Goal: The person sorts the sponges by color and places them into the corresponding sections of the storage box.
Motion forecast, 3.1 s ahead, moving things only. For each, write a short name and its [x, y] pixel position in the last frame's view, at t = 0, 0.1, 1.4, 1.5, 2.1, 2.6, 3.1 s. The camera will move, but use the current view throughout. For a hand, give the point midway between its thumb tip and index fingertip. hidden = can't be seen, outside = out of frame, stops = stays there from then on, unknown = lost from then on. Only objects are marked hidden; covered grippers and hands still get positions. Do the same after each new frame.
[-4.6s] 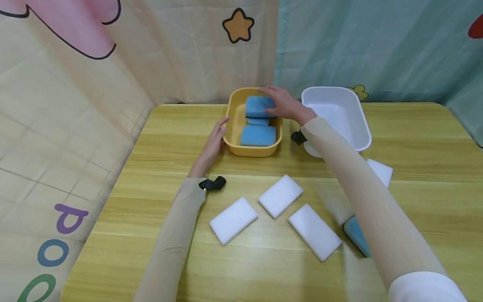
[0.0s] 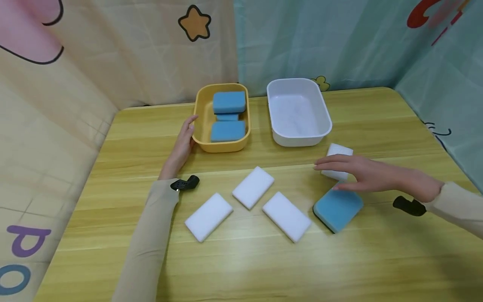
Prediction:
blue sponge: [338, 209] [338, 209] [337, 212] [337, 212] [334, 204] [328, 197] [317, 188]
right hand: [325, 180] [325, 182] [338, 214] [337, 214] [335, 208] [329, 201] [319, 192]

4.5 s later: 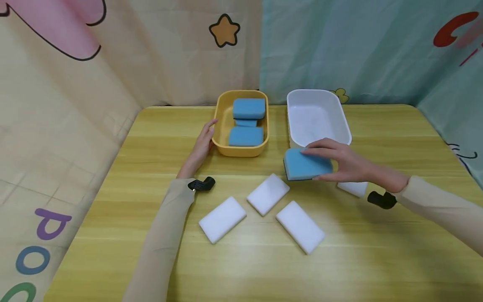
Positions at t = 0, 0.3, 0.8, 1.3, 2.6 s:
blue sponge: [308, 164] [300, 155] [286, 146] [273, 135] [249, 120]
right hand: [307, 169] [300, 159] [288, 148] [274, 138] [249, 122]

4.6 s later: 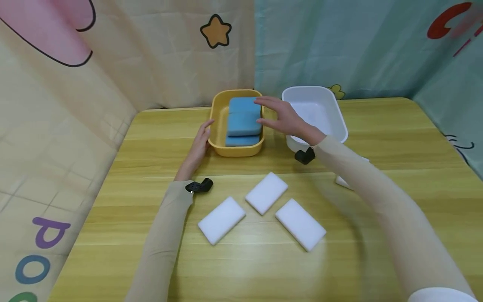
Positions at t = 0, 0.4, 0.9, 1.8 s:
right hand: [255, 111] [284, 97] [339, 95] [354, 112]

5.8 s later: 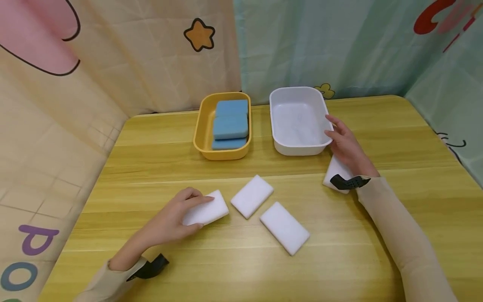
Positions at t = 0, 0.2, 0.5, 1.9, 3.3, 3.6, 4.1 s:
white sponge: [205, 210] [209, 205] [215, 192] [251, 150] [281, 122] [287, 120] [295, 117]
left hand: [206, 214] [210, 208] [216, 195] [249, 151] [280, 124] [286, 121] [294, 119]

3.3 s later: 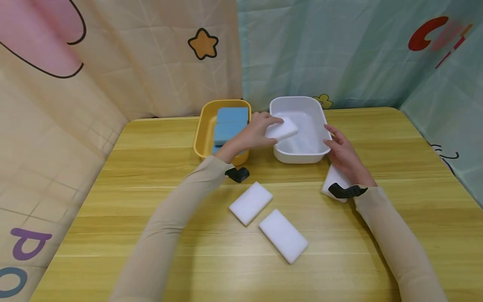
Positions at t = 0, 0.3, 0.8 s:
white sponge: [281, 129] [287, 127] [295, 125]
left hand: [280, 131] [286, 128] [293, 127]

